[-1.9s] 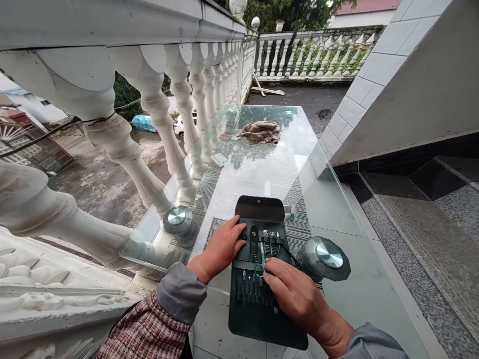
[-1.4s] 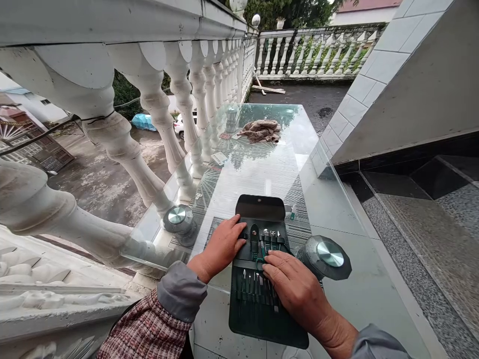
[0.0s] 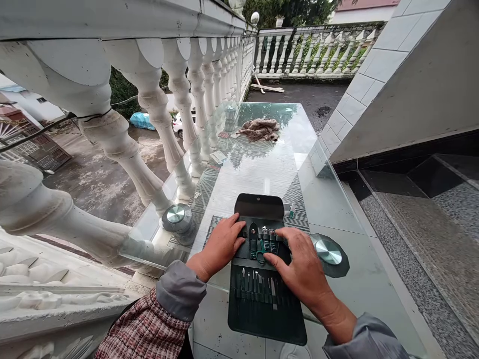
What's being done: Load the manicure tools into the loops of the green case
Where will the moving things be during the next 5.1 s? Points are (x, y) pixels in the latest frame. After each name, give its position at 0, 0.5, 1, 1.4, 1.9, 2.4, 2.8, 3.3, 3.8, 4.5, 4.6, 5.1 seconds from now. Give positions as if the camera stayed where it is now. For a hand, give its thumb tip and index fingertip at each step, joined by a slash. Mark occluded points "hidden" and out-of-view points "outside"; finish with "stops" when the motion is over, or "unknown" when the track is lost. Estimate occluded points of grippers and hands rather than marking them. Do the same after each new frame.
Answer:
flat metal nail file: hidden hidden hidden (292, 214) (291, 217) (291, 217) (296, 216) (322, 216) (330, 219) (299, 239) (299, 239) (301, 225)
left hand: (240, 240)/(245, 224) (240, 239)/(244, 224) (239, 240)/(244, 224) (235, 242)/(242, 224) (226, 236)/(236, 221) (223, 236)/(232, 222) (223, 236)/(232, 222) (223, 232)/(232, 220) (226, 232)/(236, 222) (237, 220)/(238, 204) (235, 217)/(236, 215) (222, 214)/(223, 214)
right hand: (268, 252)/(275, 233) (278, 235)/(278, 216) (290, 213)/(286, 207) (298, 220)/(295, 215) (299, 221)/(299, 224) (299, 221)/(299, 224) (305, 222)/(302, 223) (325, 223)/(325, 215) (333, 224)/(335, 216) (300, 240)/(300, 243) (298, 238)/(301, 241) (303, 228)/(304, 224)

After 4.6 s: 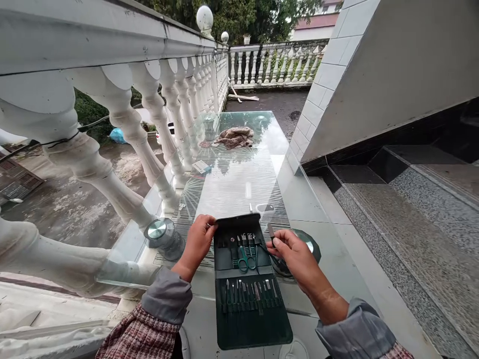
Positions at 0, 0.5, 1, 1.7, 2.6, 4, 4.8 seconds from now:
green manicure case: (247, 276) (238, 272) (236, 274) stops
flat metal nail file: (272, 238) (273, 225) (218, 254) (214, 258) (211, 258) stops
left hand: (215, 226)/(216, 224) (202, 225)/(204, 224) (199, 236)/(201, 229) (202, 257)/(202, 257) (205, 259)/(207, 253) stops
right hand: (270, 238)/(274, 240) (274, 228)/(277, 224) (226, 259)/(226, 263) (221, 261)/(217, 262) (219, 266)/(218, 267) (213, 268)/(210, 264) (213, 266)/(212, 265)

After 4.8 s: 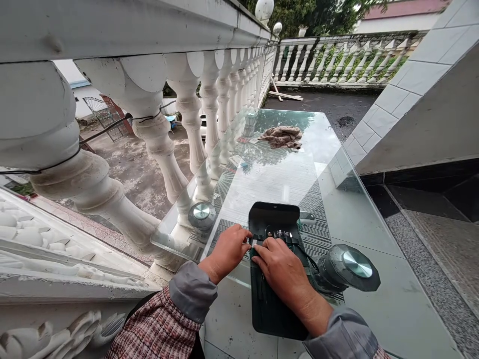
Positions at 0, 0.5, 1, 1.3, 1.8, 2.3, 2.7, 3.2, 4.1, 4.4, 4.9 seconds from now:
flat metal nail file: (254, 244) (254, 244) (253, 246) (252, 248) (252, 248) (257, 254) (257, 258) (262, 261) (262, 250) stops
left hand: (247, 246)/(250, 239) (247, 245)/(250, 239) (252, 258)/(245, 249) (251, 261)/(246, 255) (245, 256)/(243, 259) (250, 269)/(247, 271) (259, 270)/(253, 272) (259, 271)/(263, 272) (255, 256)/(254, 257) stops
right hand: (257, 255)/(257, 254) (257, 256)/(256, 254) (263, 257)/(253, 255) (265, 258)/(253, 255) (264, 258)/(252, 254) (252, 271)/(250, 269) (262, 272)/(252, 263) (269, 268)/(260, 259) (267, 264)/(262, 266) (267, 260)/(264, 265) (266, 257)/(264, 266)

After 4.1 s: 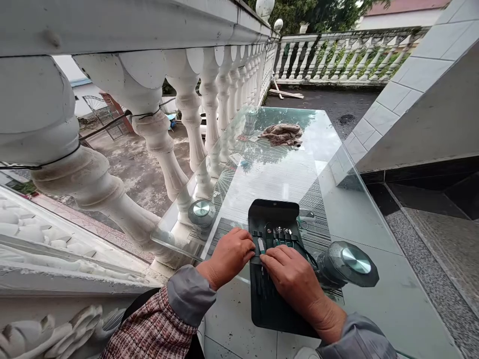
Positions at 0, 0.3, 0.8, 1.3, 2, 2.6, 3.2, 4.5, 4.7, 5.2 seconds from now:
flat metal nail file: (261, 246) (262, 245) (261, 243) (259, 243) (255, 243) (250, 243) (253, 242) stops
left hand: (254, 253)/(254, 253) (254, 251)/(254, 252) (254, 251)/(254, 253) (253, 252)/(252, 253) (254, 252)/(250, 246) (247, 261)/(243, 251) (249, 258)/(245, 249) (256, 262)/(253, 253) (255, 259)/(255, 250) (253, 252)/(255, 245)
right hand: (266, 260)/(261, 262) (265, 256)/(263, 261) (265, 253)/(263, 262) (261, 251)/(266, 254) (264, 253)/(252, 247) (263, 255)/(249, 248) (266, 256)/(252, 247) (266, 253)/(255, 246) (264, 252)/(256, 247) (258, 252)/(259, 253)

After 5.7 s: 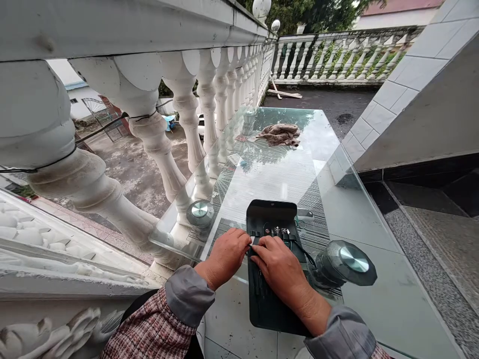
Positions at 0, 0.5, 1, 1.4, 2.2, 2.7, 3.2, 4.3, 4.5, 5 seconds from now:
left hand: (246, 246)/(249, 248) (247, 259)/(251, 249) (254, 255)/(249, 252) (253, 256)/(250, 250) (254, 257)/(252, 249) (251, 253)/(253, 244) (251, 248)/(251, 244) (252, 244)/(253, 244) (252, 242)/(254, 242) (252, 237)/(255, 236)
right hand: (255, 254)/(254, 255) (255, 251)/(253, 248) (257, 250)/(251, 244) (262, 247)/(253, 238) (264, 245)/(255, 235) (264, 245)/(253, 240) (264, 244)/(255, 239) (314, 235)/(311, 238) (317, 239)/(314, 244) (323, 236)/(320, 239)

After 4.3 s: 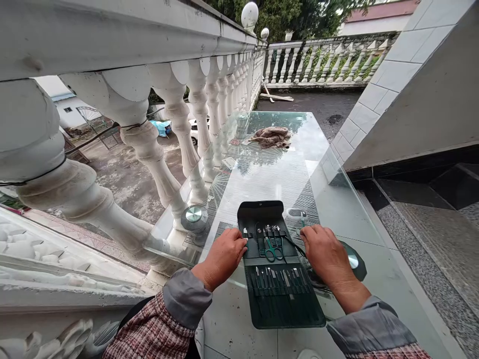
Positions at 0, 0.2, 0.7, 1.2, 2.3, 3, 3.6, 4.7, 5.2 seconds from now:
small green-handled pointed scissors: hidden hidden hidden hidden (270, 269) (254, 264) (258, 256) (254, 253) (253, 250)
left hand: (245, 247)/(246, 247) (245, 245)/(247, 245) (244, 240)/(248, 239) (248, 246)/(251, 245) (272, 249)/(273, 281) (258, 262)/(257, 261) (245, 256)/(243, 249) (244, 257)/(247, 247) (249, 263)/(245, 246)
right hand: (305, 235)/(303, 238) (308, 239)/(305, 244) (313, 235)/(311, 238) (307, 237)/(308, 243) (280, 280)/(265, 277) (257, 281)/(257, 287) (266, 269)/(268, 278) (263, 259)/(262, 269) (265, 249)/(264, 251)

